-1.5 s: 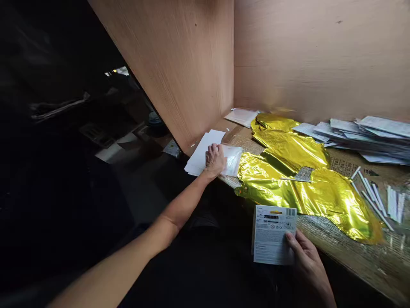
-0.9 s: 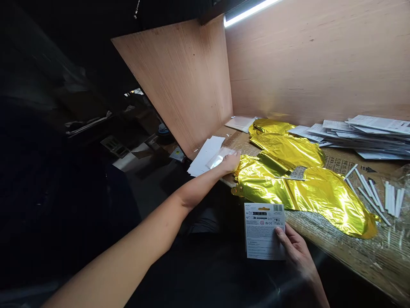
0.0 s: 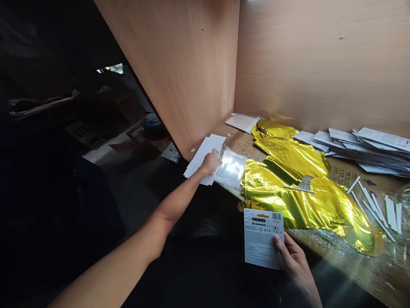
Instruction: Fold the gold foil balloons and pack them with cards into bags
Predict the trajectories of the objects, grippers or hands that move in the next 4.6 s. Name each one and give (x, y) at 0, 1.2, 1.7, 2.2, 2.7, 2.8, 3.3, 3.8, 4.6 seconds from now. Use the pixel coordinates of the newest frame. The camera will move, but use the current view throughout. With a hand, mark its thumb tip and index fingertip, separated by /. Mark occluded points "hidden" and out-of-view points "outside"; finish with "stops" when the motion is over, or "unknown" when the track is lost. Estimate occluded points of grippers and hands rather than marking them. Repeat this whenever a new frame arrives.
white printed folding card: (264, 239) (250, 214) (308, 203) (331, 240) (286, 243) (287, 242) (267, 255) (277, 233) (284, 222)
clear plastic bag: (229, 168) hidden hidden (282, 206) (285, 204) (283, 203) (278, 207) (280, 206) (284, 219)
left hand: (221, 164)/(220, 158) (245, 196)/(248, 191) (243, 187)/(270, 206) (282, 200)/(274, 200) (280, 199)/(272, 200) (278, 200)/(271, 198) (278, 198)/(269, 195) (276, 213)/(269, 206) (293, 214)/(288, 208)
right hand: (275, 236)/(266, 228) (260, 210)/(262, 215) (314, 208)/(308, 208) (342, 246)/(335, 241) (297, 236)/(289, 234) (298, 236)/(291, 235) (279, 241)/(270, 242) (289, 231)/(284, 234) (291, 240)/(293, 245)

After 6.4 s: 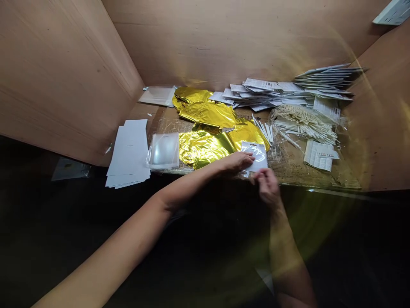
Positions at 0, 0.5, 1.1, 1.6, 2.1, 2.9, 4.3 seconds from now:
white printed folding card: (254, 157) (254, 164) (279, 70) hidden hidden hidden hidden
clear plastic bag: (254, 158) (254, 165) (279, 70) hidden hidden hidden hidden
gold foil balloon: (225, 143) (225, 143) (225, 143) (229, 148) (238, 144) (243, 149) (234, 162)
right hand: (261, 175)/(257, 177) (257, 177)/(260, 181) (276, 97)/(278, 102) (240, 150)/(243, 160) (252, 128)/(253, 136) (247, 175)/(240, 177) (236, 167)/(243, 173)

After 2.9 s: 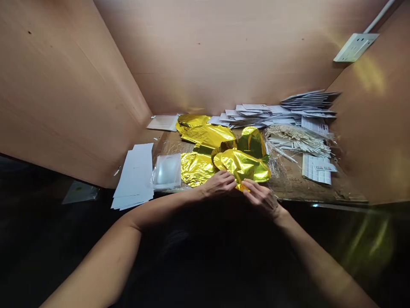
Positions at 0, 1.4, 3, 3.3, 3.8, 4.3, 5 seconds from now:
gold foil balloon: (240, 167) (233, 179) (218, 201) (211, 201) (197, 203) (196, 205) hidden
white printed folding card: (135, 175) (135, 175) (135, 175) (138, 176) (141, 174) (123, 157) (199, 211)
right hand: (247, 191)/(240, 194) (235, 184)/(243, 190) (220, 202)/(221, 200) unknown

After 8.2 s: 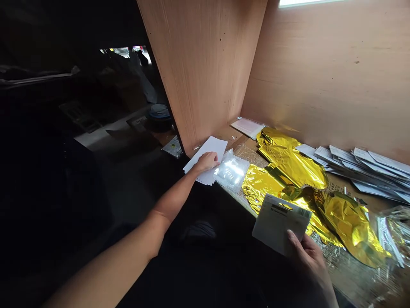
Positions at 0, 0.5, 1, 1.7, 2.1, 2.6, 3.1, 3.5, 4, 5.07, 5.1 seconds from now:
white printed folding card: (281, 225) (239, 219) (292, 227) (275, 278) (278, 263) (282, 237) (289, 241) (298, 243) (302, 237) (319, 227) (319, 226)
clear plastic bag: (231, 171) hidden hidden (275, 223) (276, 227) (282, 229) (289, 240) (298, 243) (301, 239) (319, 228) (319, 227)
left hand: (219, 165)/(217, 163) (238, 192)/(232, 190) (272, 216)/(273, 222) (275, 208)/(271, 215) (271, 211)/(275, 219) (281, 218)/(274, 211) (297, 228)/(295, 230) (307, 250)/(300, 249) (291, 251)/(298, 249) (302, 228)/(305, 234) (302, 228)/(305, 233)
right hand: (288, 229)/(281, 224) (255, 235)/(249, 236) (299, 231)/(294, 230) (287, 269)/(274, 262) (284, 256)/(276, 253) (292, 253)/(286, 249) (287, 253)/(277, 268) (296, 256)/(289, 254) (292, 258)/(286, 257) (296, 235)/(292, 233) (295, 233)/(292, 231)

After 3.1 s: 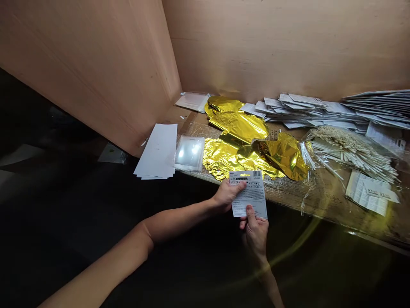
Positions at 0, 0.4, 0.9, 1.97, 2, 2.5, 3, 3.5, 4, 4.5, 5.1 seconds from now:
white printed folding card: (248, 194) (255, 191) (258, 184) (267, 170) (267, 170) (265, 180) (261, 188) (320, 88) hidden hidden hidden
clear plastic bag: (248, 192) (255, 191) (259, 186) (267, 171) (267, 171) (265, 180) (262, 187) (320, 87) hidden hidden hidden
gold foil balloon: (282, 155) (282, 155) (282, 155) (282, 155) (282, 155) (282, 155) (282, 155) (282, 155) (284, 151) (276, 167) (263, 183)
left hand: (249, 182)/(250, 183) (260, 194)/(258, 195) (253, 200)/(257, 195) (257, 177)/(261, 180) (257, 177)/(261, 179) (254, 190)/(254, 192) (251, 183)/(258, 182) (244, 167)/(247, 168) (306, 131)/(311, 127) (262, 187)/(269, 188) (251, 196)/(259, 187)
right hand: (249, 203)/(245, 218) (255, 202)/(252, 202) (254, 204)/(252, 205) (253, 185)/(251, 184) (253, 184)/(251, 183) (268, 206)/(268, 201) (269, 198)/(271, 201) (292, 135)/(296, 144) (311, 145)/(313, 139) (278, 196)/(269, 192) (265, 180)/(268, 188)

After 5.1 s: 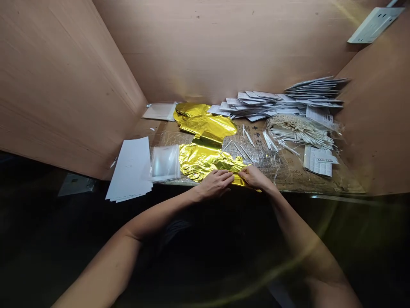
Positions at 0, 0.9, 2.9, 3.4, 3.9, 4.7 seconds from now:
gold foil balloon: (238, 175) (226, 173) (133, 218) (110, 231) (166, 219) hidden
white printed folding card: (131, 169) (131, 169) (132, 171) (108, 163) (188, 200) (200, 179)
left hand: (231, 189)/(236, 179) (232, 174)/(232, 177) (133, 171)/(117, 171) (106, 173)/(105, 179) (181, 184)/(182, 185) (199, 170)/(199, 165)
right hand: (240, 172)/(244, 179) (234, 170)/(239, 176) (192, 196)/(197, 199) (187, 192)/(191, 193) (197, 195)/(205, 198) (238, 152)/(240, 153)

